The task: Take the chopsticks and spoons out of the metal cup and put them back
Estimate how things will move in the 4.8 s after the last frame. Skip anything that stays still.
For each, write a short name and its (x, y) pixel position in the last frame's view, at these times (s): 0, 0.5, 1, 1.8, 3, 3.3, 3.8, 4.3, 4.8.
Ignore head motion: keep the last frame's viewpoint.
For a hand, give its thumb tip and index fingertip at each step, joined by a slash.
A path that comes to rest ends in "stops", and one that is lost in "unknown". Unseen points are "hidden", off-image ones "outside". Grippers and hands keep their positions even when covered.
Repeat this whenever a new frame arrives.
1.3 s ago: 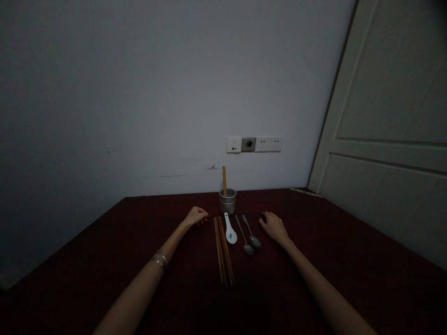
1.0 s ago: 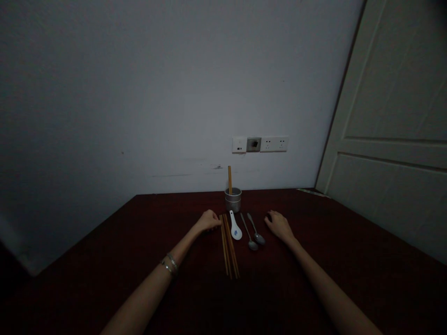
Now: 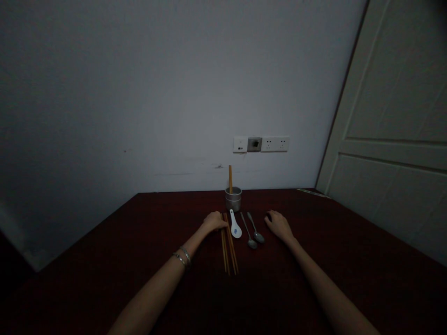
pair of light wooden chopsticks: (225, 244) (224, 237) (225, 208) (223, 198) (229, 207) (232, 207) (232, 207) (224, 203) (223, 203)
left hand: (226, 225)/(222, 228) (226, 216)/(221, 217) (227, 190)/(222, 194) (225, 182)/(222, 179) (236, 191)/(239, 190) (238, 192)/(242, 191) (238, 193)/(242, 191) (230, 186)/(234, 187) (227, 183)/(229, 184)
right hand: (267, 217)/(266, 214) (267, 217)/(266, 213) (240, 204)/(237, 198) (222, 203)/(219, 205) (236, 185)/(233, 178) (236, 185)/(234, 175) (236, 184)/(233, 181) (238, 187)/(235, 187) (224, 200)/(222, 200)

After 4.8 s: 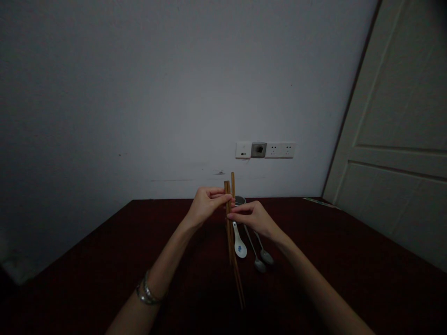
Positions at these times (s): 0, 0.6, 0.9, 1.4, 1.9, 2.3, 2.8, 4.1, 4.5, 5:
pair of light wooden chopsticks: (229, 223) (230, 220) (238, 176) (238, 175) (238, 184) (237, 186) stops
left hand: (233, 197)/(234, 198) (231, 199)/(229, 187) (216, 192)/(215, 191) (205, 210)/(206, 212) stops
right hand: (229, 216)/(227, 216) (229, 210)/(228, 212) (238, 174)/(237, 176) (238, 169)/(238, 171) (238, 181)/(238, 183) (237, 184)/(237, 186) (236, 187)/(236, 189) (236, 190)/(236, 191) (235, 191)/(236, 192) (256, 202)/(255, 204)

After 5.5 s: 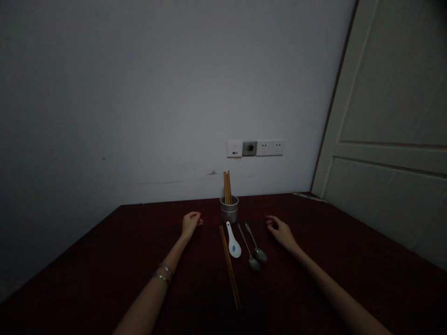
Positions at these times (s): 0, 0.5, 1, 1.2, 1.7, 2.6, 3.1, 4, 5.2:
pair of darker wooden chopsticks: (230, 265) (230, 265) (229, 265) (229, 264) (229, 264) (226, 243) (226, 239) (227, 231) (235, 235)
left hand: (201, 214)/(201, 216) (209, 221)/(210, 222) (225, 229)/(218, 228) (230, 231)/(220, 228) (229, 230)/(220, 228) (218, 203)/(215, 208) (218, 198)/(214, 203) (231, 199)/(231, 198) (240, 209)/(244, 207)
right hand: (269, 225)/(266, 217) (269, 227)/(265, 226) (269, 228)/(265, 227) (269, 228)/(265, 227) (269, 228)/(265, 227) (255, 213)/(251, 210) (217, 223)/(217, 225) (225, 221)/(219, 220) (242, 201)/(234, 196)

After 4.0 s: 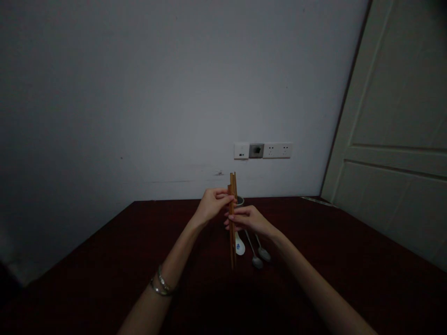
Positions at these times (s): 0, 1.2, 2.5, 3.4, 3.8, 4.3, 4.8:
pair of darker wooden chopsticks: (232, 227) (238, 229) (228, 221) (241, 170) (240, 181) (239, 186) (239, 188)
left hand: (236, 197)/(236, 197) (244, 206)/(248, 205) (231, 192)/(231, 191) (203, 205)/(205, 209) (202, 208)/(205, 211) stops
right hand: (230, 218)/(224, 217) (246, 199)/(238, 194) (226, 216)/(226, 216) (240, 167)/(241, 168) (238, 181)/(240, 182) (237, 187)/(238, 188) (238, 191)/(239, 192)

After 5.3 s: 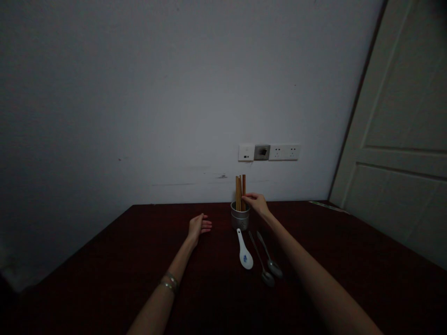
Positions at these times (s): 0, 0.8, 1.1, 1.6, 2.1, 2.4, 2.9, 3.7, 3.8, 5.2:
white ceramic soup spoon: (244, 253) (244, 253) (244, 253) (244, 253) (244, 253) (244, 253) (244, 253) (243, 235) (242, 229) (237, 193)
left hand: (204, 215)/(207, 217) (204, 215)/(207, 218) (204, 215)/(207, 218) (204, 216)/(207, 218) (210, 217)/(212, 220) (220, 222)/(220, 227) (241, 232)/(236, 240) (242, 217)/(236, 228) (239, 212)/(234, 223) (237, 204)/(239, 208)
right hand: (243, 197)/(243, 197) (242, 197)/(242, 197) (243, 199)/(243, 197) (244, 201)/(243, 198) (257, 204)/(256, 204) (270, 220)/(269, 221) (270, 222)/(267, 222) (268, 215)/(266, 218) (267, 211)/(265, 216) (243, 180)/(243, 182)

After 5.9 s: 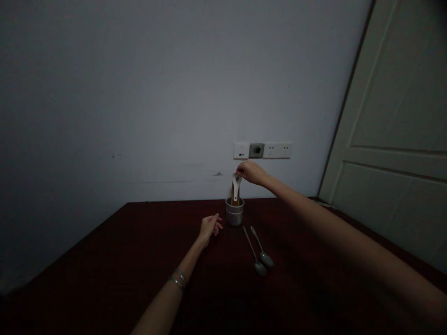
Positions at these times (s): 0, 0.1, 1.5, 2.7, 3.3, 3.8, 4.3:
white ceramic soup spoon: (236, 185) (236, 187) (232, 199) stops
left hand: (219, 212)/(221, 220) (218, 212)/(221, 220) (221, 215)/(223, 222) (221, 216)/(223, 223) (221, 217)/(223, 224) (225, 220)/(226, 225) (248, 244)/(253, 245)
right hand: (237, 173)/(239, 175) (237, 176)/(239, 178) (232, 198)/(232, 198) (253, 192)/(252, 193) (268, 235)/(266, 227) stops

